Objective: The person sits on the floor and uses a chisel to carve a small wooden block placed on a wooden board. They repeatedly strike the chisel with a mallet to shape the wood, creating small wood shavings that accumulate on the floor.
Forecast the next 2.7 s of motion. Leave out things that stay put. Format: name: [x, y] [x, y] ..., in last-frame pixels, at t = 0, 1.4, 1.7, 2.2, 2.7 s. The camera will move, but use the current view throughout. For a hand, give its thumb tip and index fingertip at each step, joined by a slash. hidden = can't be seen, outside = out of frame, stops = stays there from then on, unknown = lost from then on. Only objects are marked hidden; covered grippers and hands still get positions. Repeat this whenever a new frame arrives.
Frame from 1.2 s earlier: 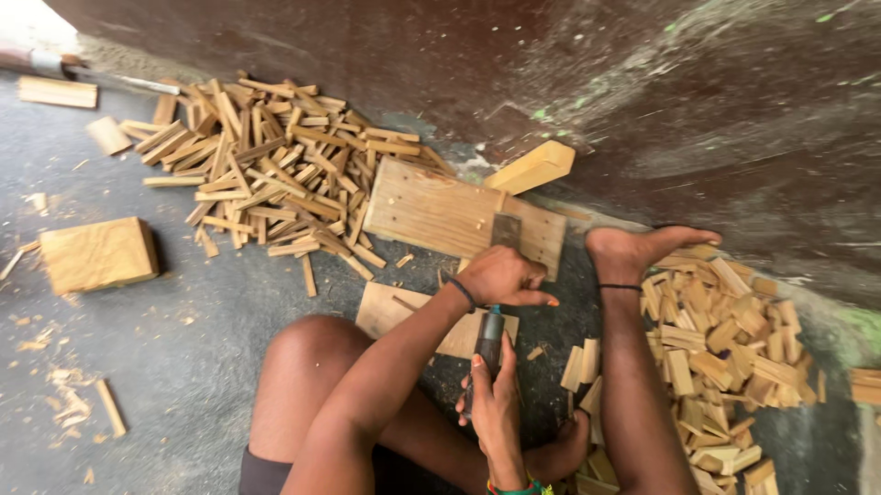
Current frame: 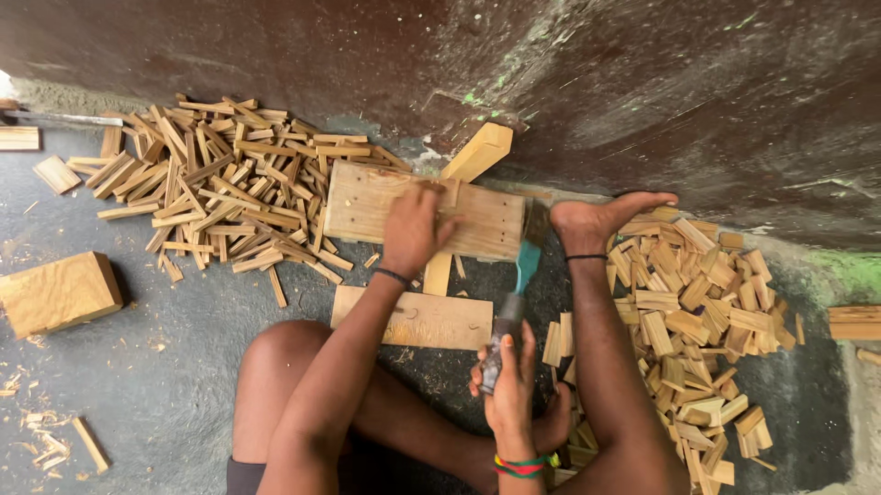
chisel with dark handle: [516, 298] [460, 303] [457, 291] stops
left hand: [460, 219]/[440, 194] [513, 285]/[502, 265] [505, 264]/[482, 257] [508, 260]/[485, 251] [509, 262]/[492, 249]
right hand: [498, 341]/[507, 319] [456, 346]/[470, 321] [450, 330]/[466, 306] stops

